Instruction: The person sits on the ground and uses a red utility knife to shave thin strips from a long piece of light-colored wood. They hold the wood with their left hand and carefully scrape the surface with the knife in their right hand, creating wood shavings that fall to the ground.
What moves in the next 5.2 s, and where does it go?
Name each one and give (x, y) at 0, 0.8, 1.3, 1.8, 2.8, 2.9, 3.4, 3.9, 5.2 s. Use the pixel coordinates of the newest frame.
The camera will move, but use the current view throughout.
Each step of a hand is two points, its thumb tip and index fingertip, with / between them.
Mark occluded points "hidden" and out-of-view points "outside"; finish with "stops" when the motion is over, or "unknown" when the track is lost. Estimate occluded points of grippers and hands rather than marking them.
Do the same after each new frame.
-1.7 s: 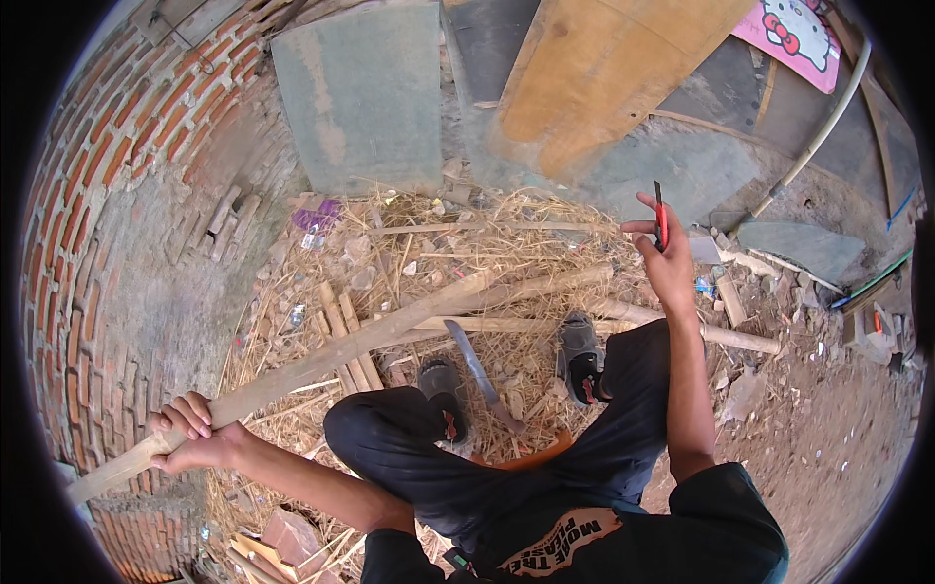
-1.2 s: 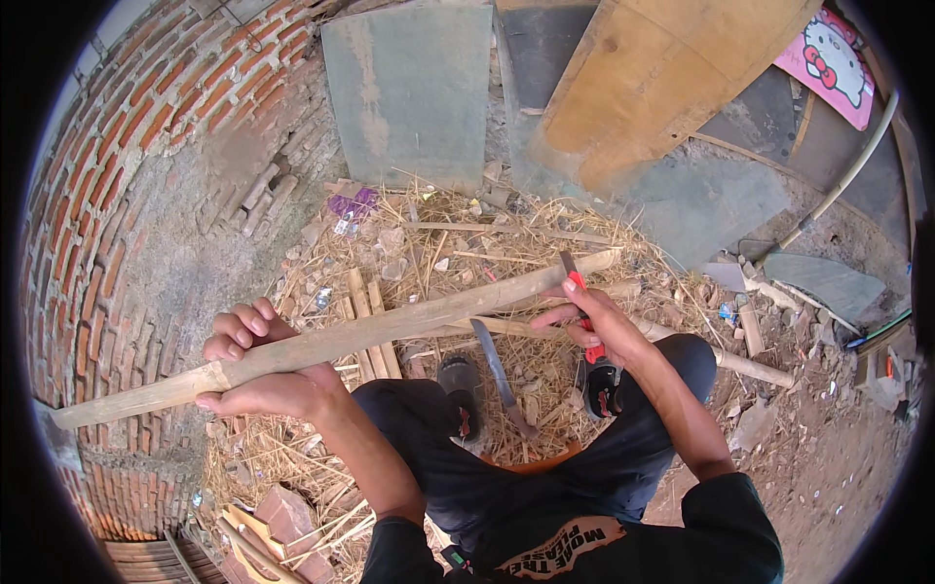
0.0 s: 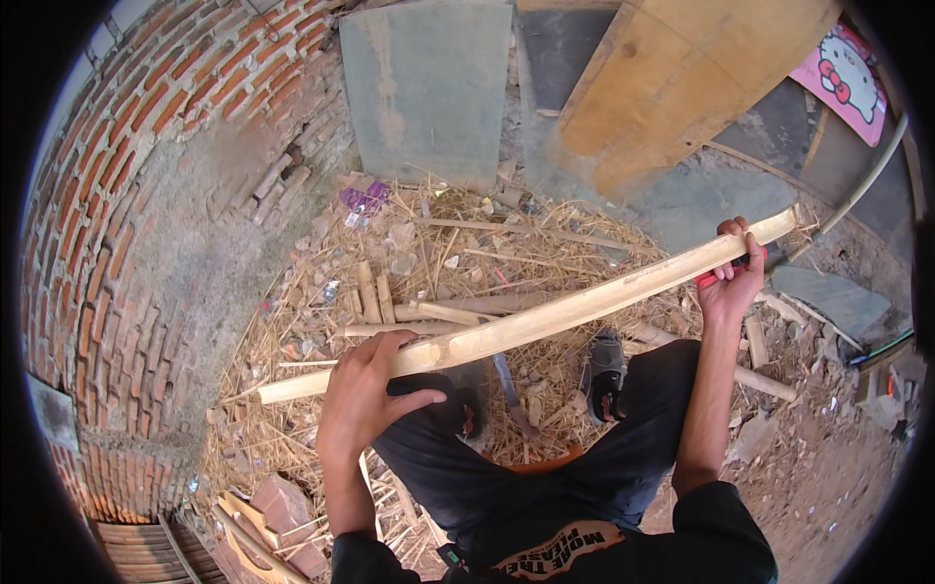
long light bamboo strip: (533, 323) (580, 336) (593, 294) (605, 276) (601, 275) (600, 276) (602, 279) (596, 299) (575, 285)
red utility knife: (726, 269) (673, 307) (643, 296) (587, 388) (565, 403) (565, 403) (568, 402) (613, 357) (556, 408)
left hand: (441, 397)/(406, 341) (531, 419)/(499, 409) (551, 415)/(526, 390) (550, 413)/(538, 392) (551, 407)/(541, 389) (550, 407)/(539, 390) (550, 409)/(531, 398) (541, 423)/(521, 415) (533, 414)/(506, 409)
right hand: (751, 234)/(744, 225) (667, 282)/(657, 258) (604, 289)/(608, 250) (572, 400)/(578, 371) (557, 415)/(557, 387) (557, 415)/(556, 387) (560, 411)/(559, 387) (595, 365)/(601, 339) (544, 421)/(546, 394)

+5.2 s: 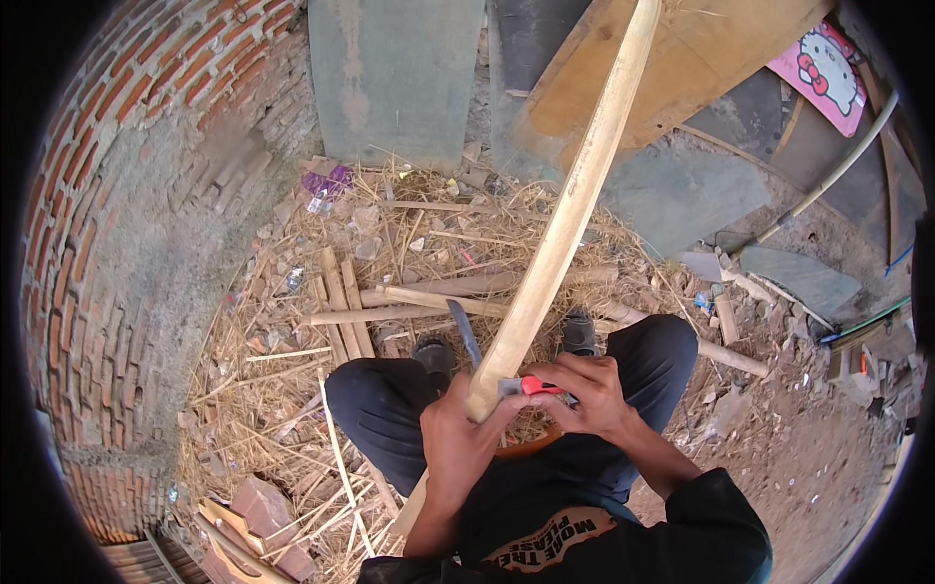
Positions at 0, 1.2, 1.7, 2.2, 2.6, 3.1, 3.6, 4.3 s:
long light bamboo strip: (554, 260) (556, 297) (566, 324) (551, 320) (554, 276) (571, 266) (571, 265) (596, 300)
red utility knife: (541, 387) (618, 270) (673, 161) (682, 189) (571, 359) (538, 392) (541, 390) (644, 298)
left hand: (517, 394)/(488, 390) (505, 426)/(489, 413) (492, 468)/(479, 458) (486, 457)/(477, 446) (517, 420)/(506, 402) (526, 403)/(534, 400) (524, 400)/(519, 388) (528, 438)/(513, 420)
right hand: (528, 401)/(529, 372) (602, 277)/(608, 259) (670, 164)/(671, 161) (686, 172)/(664, 184) (553, 369)/(561, 343) (528, 405)/(530, 378) (532, 402)/(534, 375) (630, 297)/(633, 290)

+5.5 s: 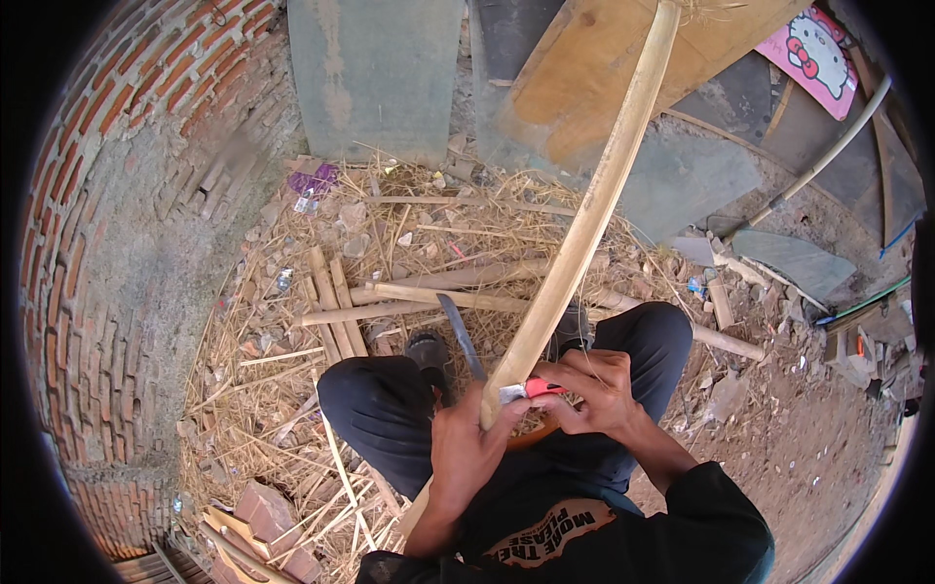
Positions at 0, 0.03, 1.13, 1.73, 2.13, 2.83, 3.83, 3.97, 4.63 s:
long light bamboo strip: (570, 267) (570, 267) (577, 309) (538, 293) (555, 285) (560, 266) (566, 260) (562, 261) (566, 296)
red utility knife: (545, 388) (545, 388) (671, 201) (678, 207) (576, 310) (564, 359) (547, 377) (549, 376) (630, 257)
left hand: (526, 401)/(499, 393) (526, 401)/(499, 392) (506, 456)/(489, 449) (489, 433)/(478, 424) (515, 403)/(500, 402) (547, 399)/(512, 371) (530, 390)/(516, 372) (523, 392)/(514, 375) (508, 429)/(499, 427)
right hand: (533, 401)/(536, 372) (535, 397)/(539, 369) (663, 195)/(665, 191) (672, 199)/(659, 205) (551, 313)/(546, 288) (549, 370)/(547, 340) (534, 389)/(532, 357) (536, 386)/(535, 355) (613, 263)/(618, 247)

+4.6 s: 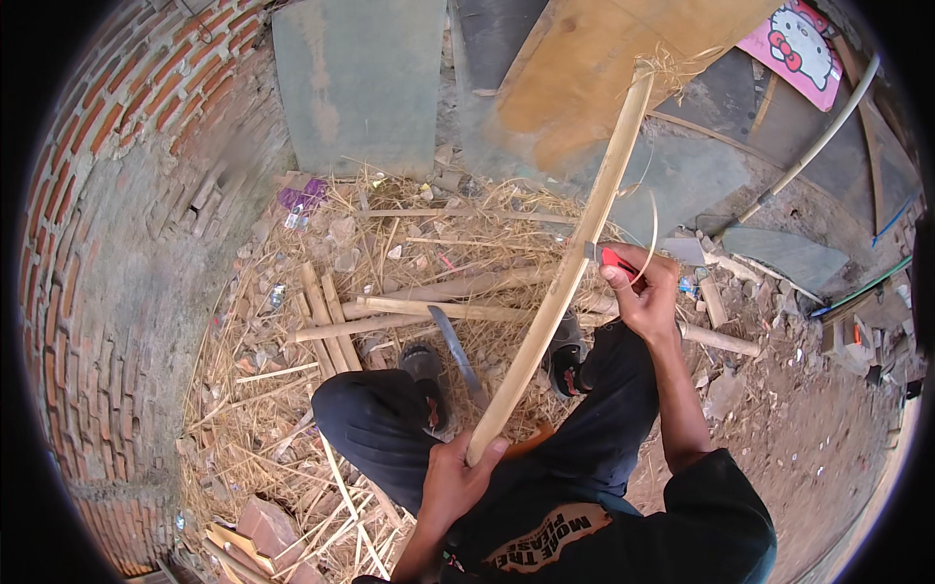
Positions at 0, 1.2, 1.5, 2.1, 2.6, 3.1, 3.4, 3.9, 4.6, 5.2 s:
long light bamboo strip: (555, 304) (556, 311) (555, 282) (552, 274) (555, 291) (561, 304) (559, 305) (572, 326) (545, 291) (557, 271)
red utility knife: (617, 263) (656, 230) (574, 361) (531, 390) (572, 343) (623, 266) (635, 230) (669, 154) (604, 301) (529, 393)
left hand: (501, 437)/(492, 436) (507, 440)/(485, 435) (525, 411)/(491, 401) (524, 396)/(490, 392) (521, 407)/(490, 407) (509, 432)/(491, 436) (505, 444)/(485, 440) (503, 473)/(486, 472) (515, 425)/(502, 404) (523, 404)/(523, 401)
right hand: (600, 269)/(605, 253) (671, 204)/(643, 217) (552, 369)/(559, 346) (524, 401)/(524, 375) (553, 355)/(560, 331) (606, 270)/(610, 257) (621, 229)/(622, 219) (665, 157)/(664, 152) (591, 304)/(594, 292) (521, 406)/(522, 378)

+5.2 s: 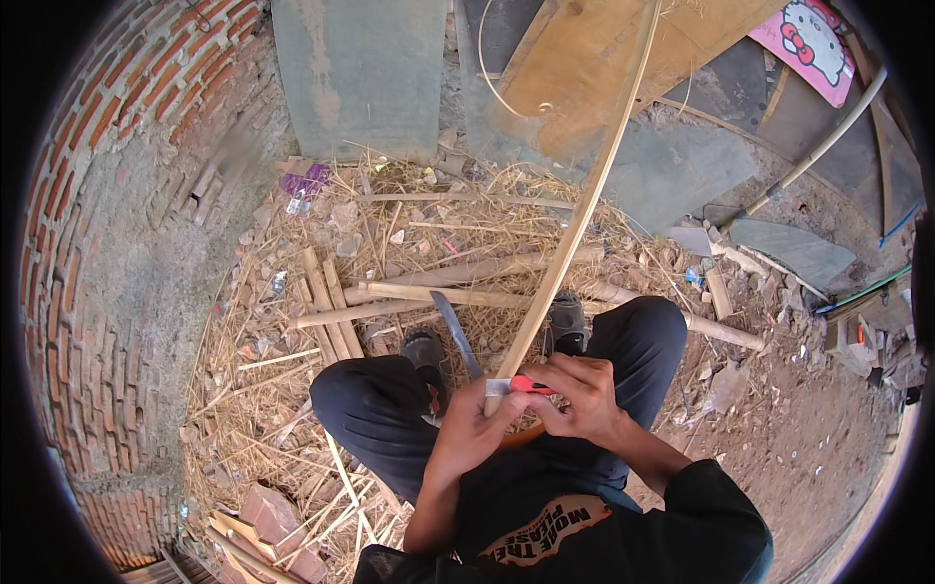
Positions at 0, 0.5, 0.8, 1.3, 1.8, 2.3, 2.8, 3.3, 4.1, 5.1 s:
long light bamboo strip: (560, 260) (563, 269) (556, 277) (556, 295) (569, 299) (590, 300) (523, 277) (550, 260) (557, 259) (563, 260)
red utility knife: (529, 385) (546, 373) (571, 331) (621, 248) (663, 162) (683, 163) (627, 267) (534, 379) (525, 388) (535, 381)
left hand: (523, 397)/(523, 393) (520, 396)/(511, 390) (513, 408)/(503, 395) (505, 434)/(494, 425) (503, 455)/(491, 449) (502, 483)/(503, 477) (497, 420)/(491, 408) (522, 398)/(497, 386) (518, 395)/(526, 391) (523, 407)/(521, 393)
right hand: (521, 398)/(522, 371) (537, 377)/(545, 352) (563, 333)/(572, 311) (608, 251)/(612, 239) (657, 158)/(659, 157) (696, 134)/(672, 142) (634, 240)/(610, 249) (524, 394)/(525, 367) (517, 401)/(523, 375) (526, 392)/(534, 363)

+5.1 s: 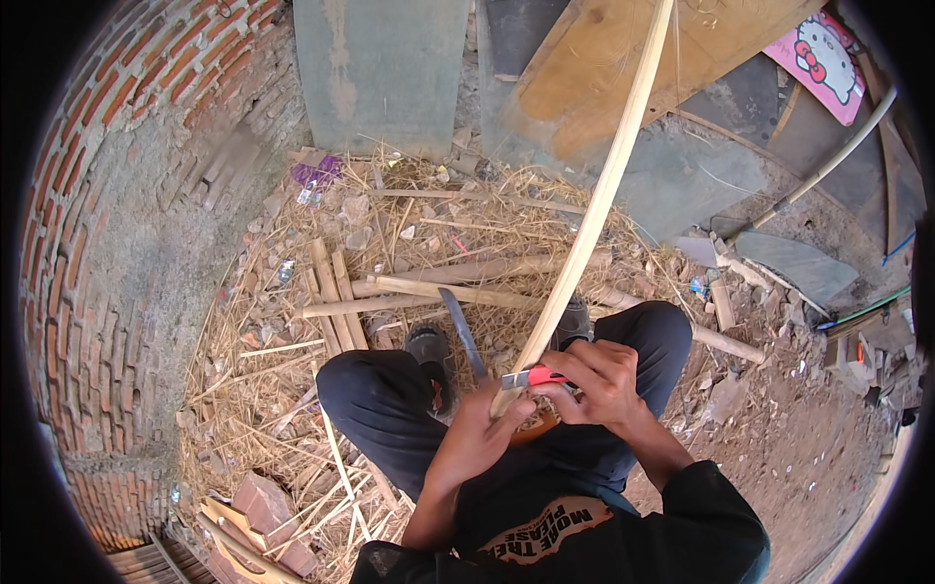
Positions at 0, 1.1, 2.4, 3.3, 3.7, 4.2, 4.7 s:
long light bamboo strip: (577, 260) (563, 281) (555, 290) (559, 315) (554, 308) (524, 282) (536, 258)
red utility knife: (545, 377) (593, 290) (631, 157) (649, 141) (642, 134) (640, 206) (534, 365)
left hand: (532, 403)/(529, 389) (517, 434)/(508, 432) (503, 458)/(499, 445) (502, 473)/(490, 476) (491, 473)/(482, 475) (487, 416)/(481, 423) (517, 377)/(492, 374)
right hand: (536, 387)/(545, 359) (577, 298)/(589, 277) (616, 158)/(623, 152) (638, 137)/(644, 133) (640, 128)/(637, 141) (646, 195)/(630, 209) (525, 380)/(527, 355)

